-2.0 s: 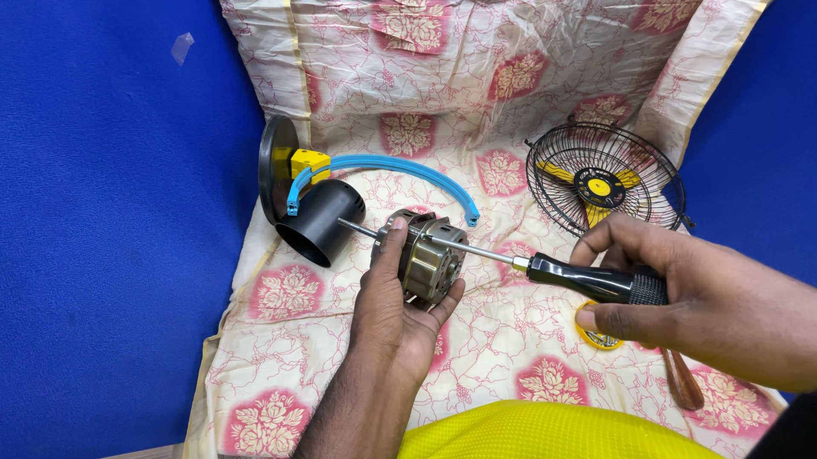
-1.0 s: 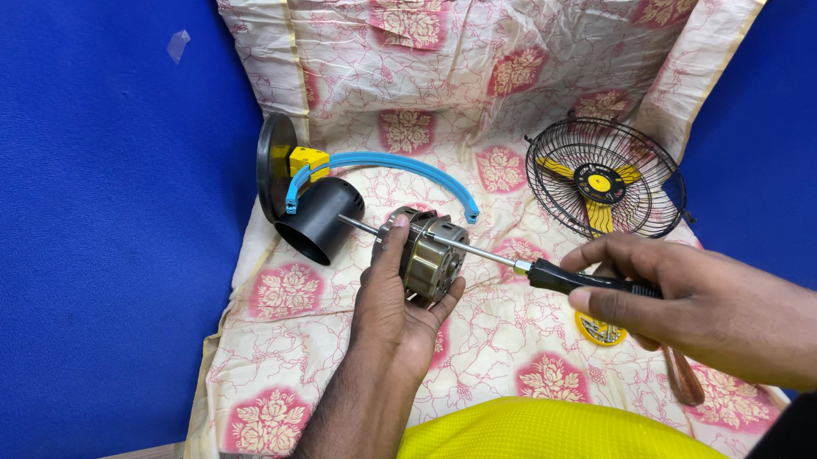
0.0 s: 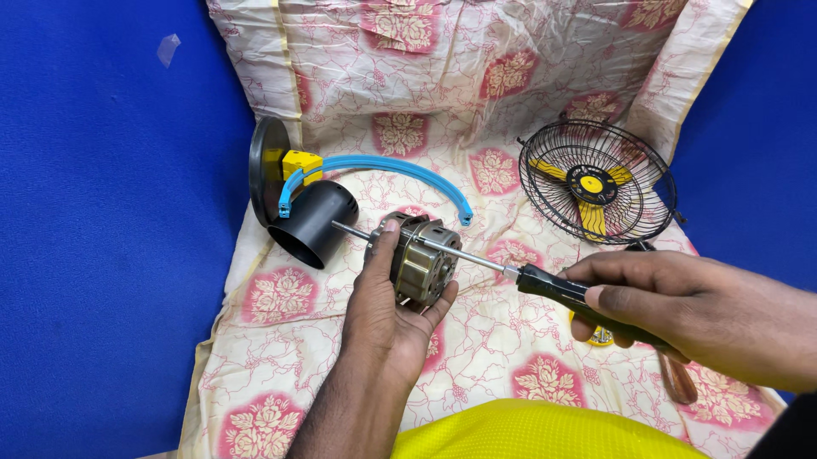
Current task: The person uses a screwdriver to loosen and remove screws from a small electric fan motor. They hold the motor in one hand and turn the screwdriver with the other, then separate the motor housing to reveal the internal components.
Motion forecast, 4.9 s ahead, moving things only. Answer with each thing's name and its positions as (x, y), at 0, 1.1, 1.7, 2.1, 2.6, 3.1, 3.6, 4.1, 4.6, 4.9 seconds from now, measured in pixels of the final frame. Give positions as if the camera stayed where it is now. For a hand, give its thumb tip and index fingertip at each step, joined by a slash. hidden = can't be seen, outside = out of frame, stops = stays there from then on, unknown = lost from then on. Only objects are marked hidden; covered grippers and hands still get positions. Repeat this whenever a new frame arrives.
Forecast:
left hand: (389, 219)/(403, 223) (385, 222)/(399, 225) (386, 220)/(400, 224) (383, 222)/(402, 223) (374, 227)/(405, 218) (382, 226)/(403, 220) stops
right hand: (573, 297)/(572, 300) (567, 319)/(578, 293) (571, 291)/(584, 300) (575, 292)/(574, 297) (560, 300)/(577, 309) (568, 294)/(578, 300) (564, 310)/(573, 295) (569, 315)/(570, 292) (565, 318)/(574, 297) (566, 310)/(570, 302)

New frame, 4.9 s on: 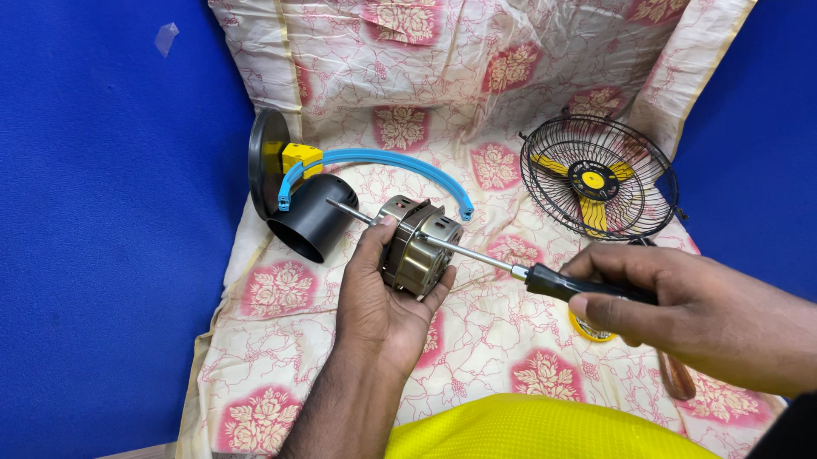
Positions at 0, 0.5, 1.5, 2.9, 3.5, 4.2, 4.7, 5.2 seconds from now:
right hand: (569, 306)/(572, 298) (575, 317)/(574, 295) (559, 308)/(567, 290) (565, 305)/(577, 320) (559, 308)/(577, 318) (565, 311)/(569, 302) stops

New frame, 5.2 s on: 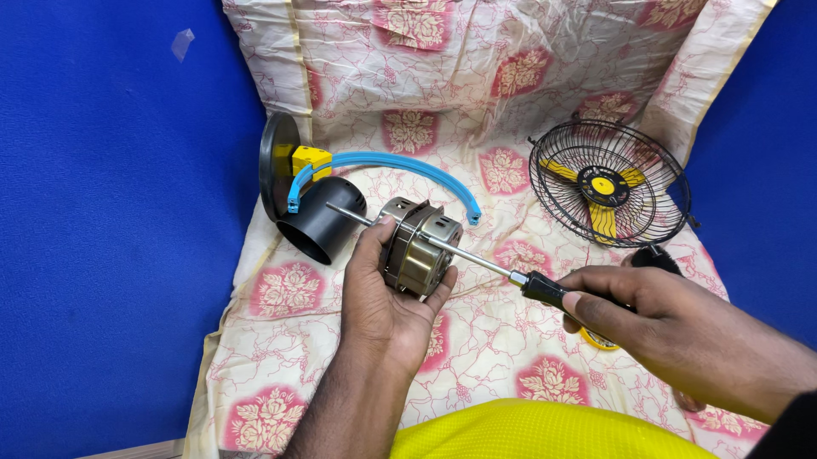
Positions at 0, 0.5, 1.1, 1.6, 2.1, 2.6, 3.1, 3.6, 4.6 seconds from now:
metal fan motor: (417, 246) (420, 244) (418, 244) (416, 241) (416, 243) (417, 242) (430, 226) (428, 198) (494, 199)
black-handled screwdriver: (554, 295) (555, 295) (553, 298) (553, 295) (557, 293) (572, 304) (563, 264) (524, 248) (546, 251)
silver motor screw: (423, 235) (425, 233) (422, 233) (421, 231) (423, 234) (442, 241) (461, 249) (481, 257) hidden
left hand: (384, 219)/(404, 212) (388, 218)/(402, 210) (387, 216)/(402, 211) (384, 213)/(402, 208) (389, 217)/(404, 212) (385, 216)/(403, 211) (409, 205)/(388, 199) (464, 200)/(398, 155) (521, 248)/(470, 151)
right hand: (568, 305)/(571, 308) (568, 306)/(568, 305) (557, 327)/(562, 312) (556, 325)/(559, 299) (562, 322)/(569, 300) (584, 336)/(593, 325) (531, 251)/(490, 254) (497, 218)/(470, 223) (525, 232)/(494, 234)

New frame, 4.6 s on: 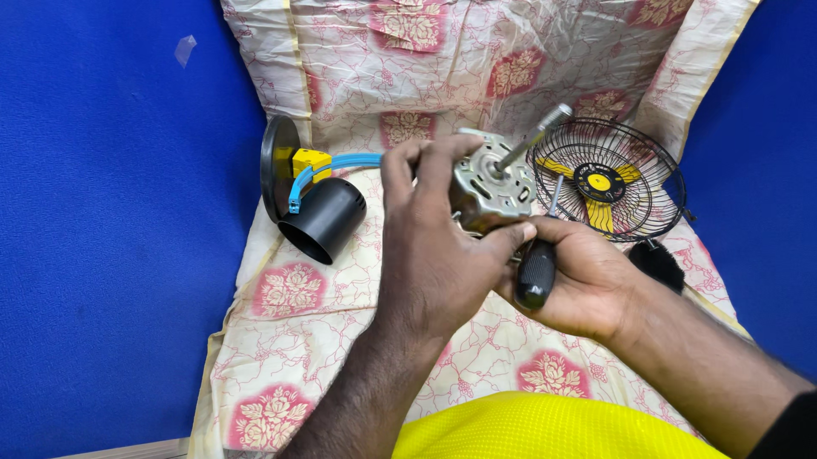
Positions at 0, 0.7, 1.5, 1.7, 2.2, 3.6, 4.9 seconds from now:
metal fan motor: (492, 189) (445, 237) (451, 224) (461, 211) (478, 217) (431, 219) (429, 232)
black-handled screwdriver: (545, 242) (657, 294) (591, 235) (529, 231) (553, 236) (557, 271) (567, 265)
silver motor screw: hidden hidden hidden hidden hidden (417, 199) (429, 214)
left hand: (519, 237)/(467, 142) (393, 196)/(435, 203) (411, 185)/(438, 191) (435, 174)/(437, 193) (447, 190)/(444, 200) (381, 184)/(417, 182) (395, 196)/(412, 200)
right hand: (524, 224)/(493, 226) (624, 296)/(619, 301) (549, 222)/(522, 201) (503, 198)/(480, 202) (531, 199)/(510, 213) (586, 279)/(562, 272) (581, 307)/(579, 271)

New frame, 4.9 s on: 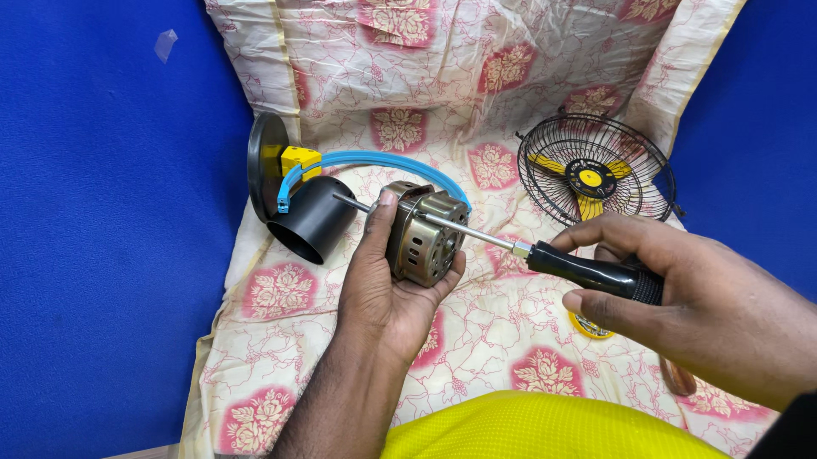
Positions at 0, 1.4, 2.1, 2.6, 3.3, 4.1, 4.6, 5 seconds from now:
metal fan motor: (421, 233) (425, 252) (418, 244) (413, 234) stops
black-handled screwdriver: (560, 264) (561, 269) (556, 273) (554, 275) (551, 279) stops
silver motor screw: (420, 214) (424, 230) (419, 225) (417, 219) stops
left hand: (386, 197)/(403, 200) (392, 217)/(410, 217) (386, 210)/(401, 210) (386, 203)/(391, 205) stops
right hand: (575, 305)/(572, 269) (593, 291)/(585, 274) (578, 295)/(577, 282) (576, 297)/(580, 295) (572, 308)/(557, 286) (558, 316)/(561, 289) (574, 303)/(567, 291) (550, 297)/(544, 275)

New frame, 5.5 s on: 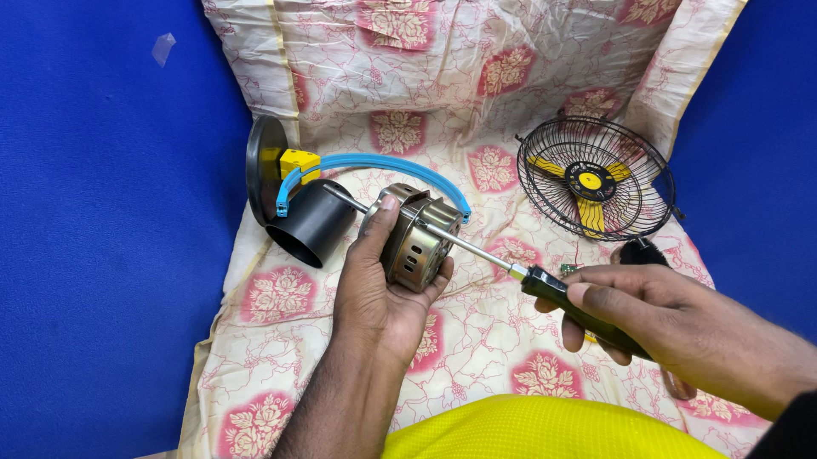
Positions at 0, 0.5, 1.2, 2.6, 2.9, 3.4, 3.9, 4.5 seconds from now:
right hand: (566, 296)/(574, 313) (573, 298)/(573, 302) (546, 310)/(532, 285) (554, 308)/(545, 302) (561, 319)/(565, 298) (566, 311)/(571, 315) (554, 311)/(557, 316) (553, 325)/(563, 310)

